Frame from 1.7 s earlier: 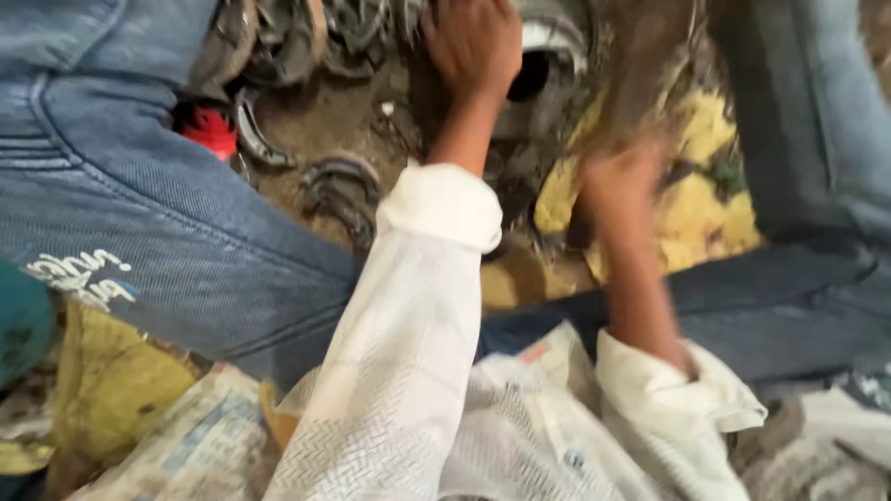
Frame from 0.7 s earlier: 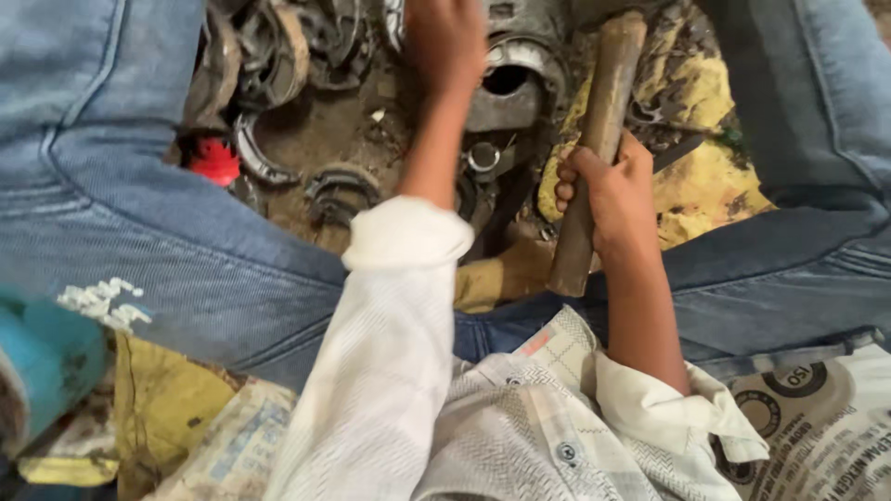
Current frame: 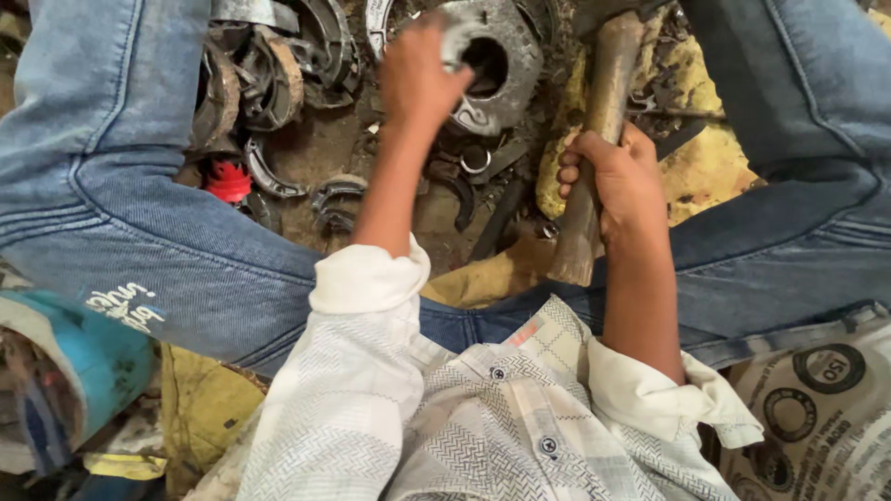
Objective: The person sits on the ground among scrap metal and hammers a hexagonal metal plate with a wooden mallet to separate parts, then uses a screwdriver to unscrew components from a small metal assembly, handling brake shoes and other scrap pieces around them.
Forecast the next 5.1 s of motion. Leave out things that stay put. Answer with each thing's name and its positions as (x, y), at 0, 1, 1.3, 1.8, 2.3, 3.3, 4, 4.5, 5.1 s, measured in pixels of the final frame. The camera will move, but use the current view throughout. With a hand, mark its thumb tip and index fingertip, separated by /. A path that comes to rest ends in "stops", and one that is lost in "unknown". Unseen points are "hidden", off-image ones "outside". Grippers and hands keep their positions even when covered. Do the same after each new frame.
wooden-handled hammer: (601, 125) (587, 138) (585, 138) (587, 140) (580, 143) (613, 135) (636, 115) (617, 141) (610, 142)
curved metal brake shoe: (457, 70) (466, 85) (486, 61) (511, 104) (476, 50) (504, 35) (471, 28) (495, 57) (485, 53)
left hand: (464, 69)/(449, 25) (455, 107)/(466, 73) (464, 44)/(478, 44) (507, 81)/(517, 72) (459, 35)/(467, 29) outside/(485, 21) outside/(480, 37) (496, 76)/(505, 36) (463, 76)/(494, 31)
right hand: (580, 138)/(582, 137) (563, 139)/(561, 145) (561, 142)/(561, 146) (563, 140)/(560, 145) (554, 146)/(556, 149) (574, 200)/(593, 176) (584, 165)/(603, 154) (583, 160)/(592, 158) (562, 195)/(583, 176)

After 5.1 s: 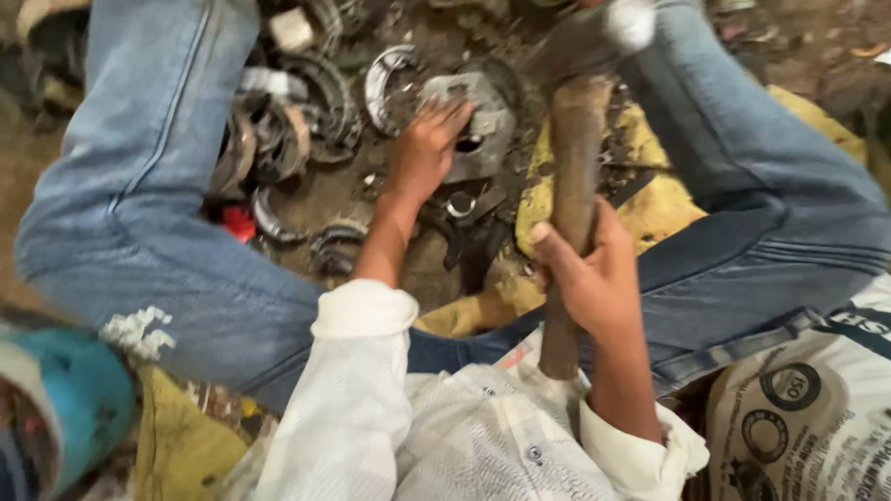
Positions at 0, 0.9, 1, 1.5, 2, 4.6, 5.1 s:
wooden-handled hammer: (575, 188) (599, 156) (617, 147) (654, 144) (643, 157) (549, 208) (618, 238)
curved metal brake shoe: (466, 118) (481, 104) (481, 105) (481, 106) (481, 105) hidden hidden
left hand: (448, 137)/(474, 102) (468, 128)/(476, 89) (463, 123)/(473, 89) (462, 129)/(469, 93) (464, 122)/(472, 92) unknown
right hand: (538, 233)/(555, 216) (563, 207)/(576, 204) (566, 200)/(579, 203) (592, 187)/(613, 188) (576, 191)/(591, 188) (541, 182)/(543, 204) (604, 181)/(591, 200)

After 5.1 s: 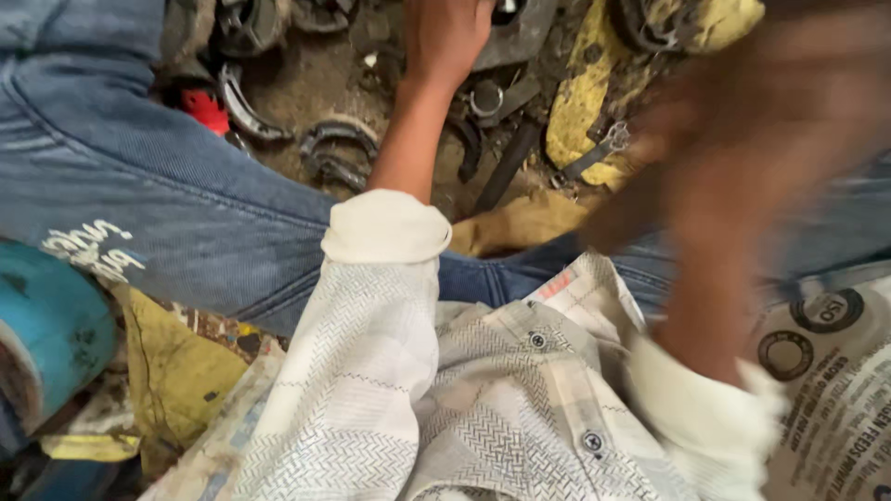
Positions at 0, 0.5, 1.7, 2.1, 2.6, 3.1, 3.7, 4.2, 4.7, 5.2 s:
wooden-handled hammer: (724, 139) (608, 100) (584, 116) (572, 113) (569, 126) (562, 121) (558, 127) (554, 130) (544, 141) (545, 144)
curved metal brake shoe: hidden (506, 117) (520, 106) outside outside outside outside outside outside outside
right hand: (730, 54)/(688, 87) (606, 75)/(600, 102) (593, 62)/(582, 81) (577, 68)/(573, 89) (569, 88)/(563, 112) (563, 80)/(560, 99) (558, 80)/(556, 101) (547, 97)/(546, 115) (534, 101)/(536, 119) (532, 106)/(535, 122)

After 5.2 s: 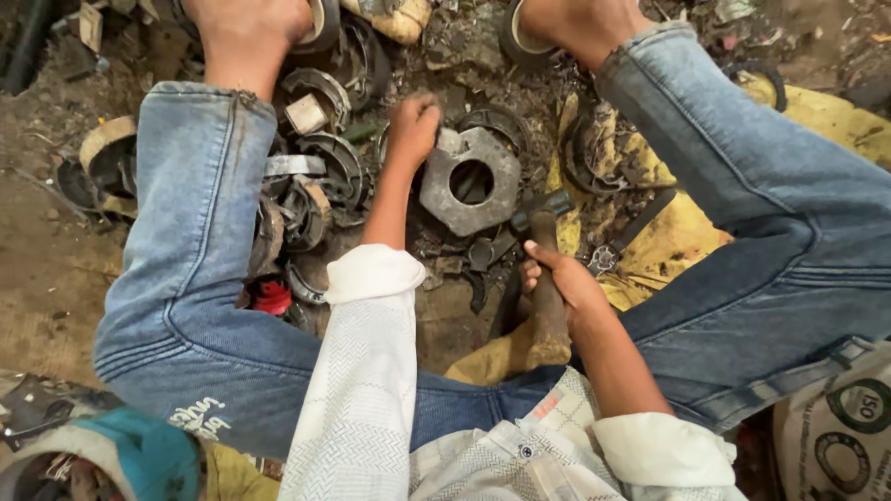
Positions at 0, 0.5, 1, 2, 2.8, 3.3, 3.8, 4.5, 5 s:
wooden-handled hammer: (546, 271) (550, 198) (545, 193) (536, 207) (530, 207) (542, 205) (557, 163) (549, 194) (552, 206)
curved metal brake shoe: (440, 134) (460, 119) (474, 128) (453, 128) (458, 160) (477, 139) (479, 142) (487, 157) (492, 154)
left hand: (433, 105)/(431, 110) (449, 92)/(461, 90) (457, 96)/(469, 84) (452, 142)/(435, 116) (462, 141)/(453, 131) (472, 165)/(454, 140) (502, 181)/(426, 116) (479, 172)/(434, 127) (465, 170)/(435, 133)
right hand: (528, 244)/(534, 255) (516, 228)/(531, 219) (518, 218)/(532, 202) (514, 208)/(522, 204) (514, 196)/(517, 203) (524, 196)/(527, 196) (535, 205)/(546, 180) (531, 205)/(536, 198) (543, 215)/(554, 188)

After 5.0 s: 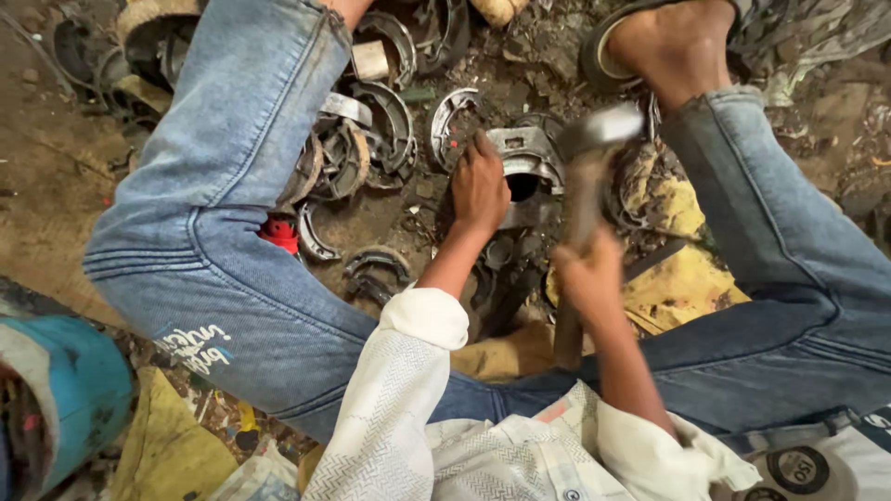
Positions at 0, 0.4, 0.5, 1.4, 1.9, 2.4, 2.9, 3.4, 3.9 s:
wooden-handled hammer: (581, 230) (745, 179) (610, 197) (710, 196) (566, 232) (558, 231) (551, 236) (569, 220) (553, 223)
curved metal brake shoe: (523, 164) (526, 163) (527, 163) (528, 163) (513, 165) (505, 175) (504, 172) (501, 165) (498, 161)
left hand: (492, 172)/(475, 128) (491, 169)/(478, 132) (491, 169)/(476, 132) (489, 170)/(473, 132) (488, 175)/(468, 132) (480, 178)/(463, 137) (480, 183)/(457, 133) (482, 178)/(455, 131) (494, 172)/(464, 136)
right hand: (570, 236)/(586, 213) (646, 226)/(666, 213) (578, 232)/(594, 214) (663, 216)/(688, 188) (547, 248)/(563, 224) (541, 238)/(571, 224) (529, 249)/(567, 233) (556, 207)/(551, 208) (543, 231)/(550, 219)

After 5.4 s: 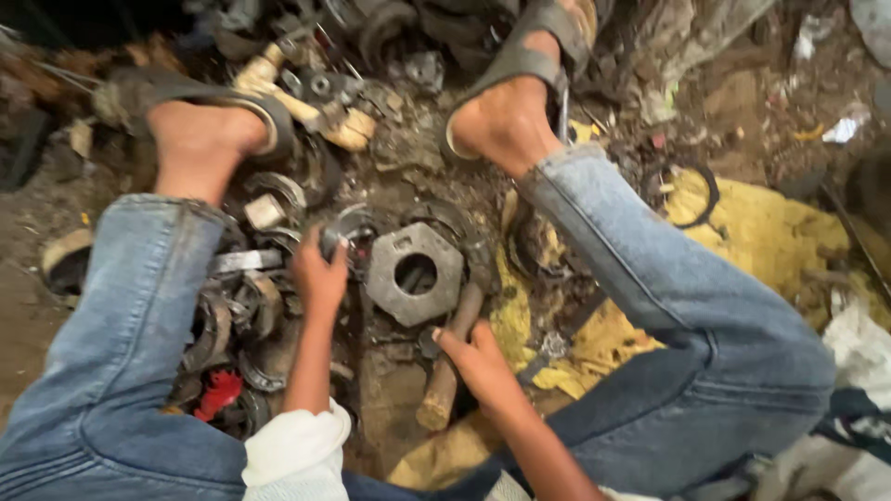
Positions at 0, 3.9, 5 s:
wooden-handled hammer: (455, 348) (337, 413) (366, 405)
curved metal brake shoe: (338, 234) (343, 272) (343, 272)
left hand: (346, 243)/(327, 228) (361, 487)/(360, 449) (428, 427)/(379, 340)
right hand: (440, 332)/(447, 334) (519, 153)/(555, 92) (424, 340)/(475, 283)

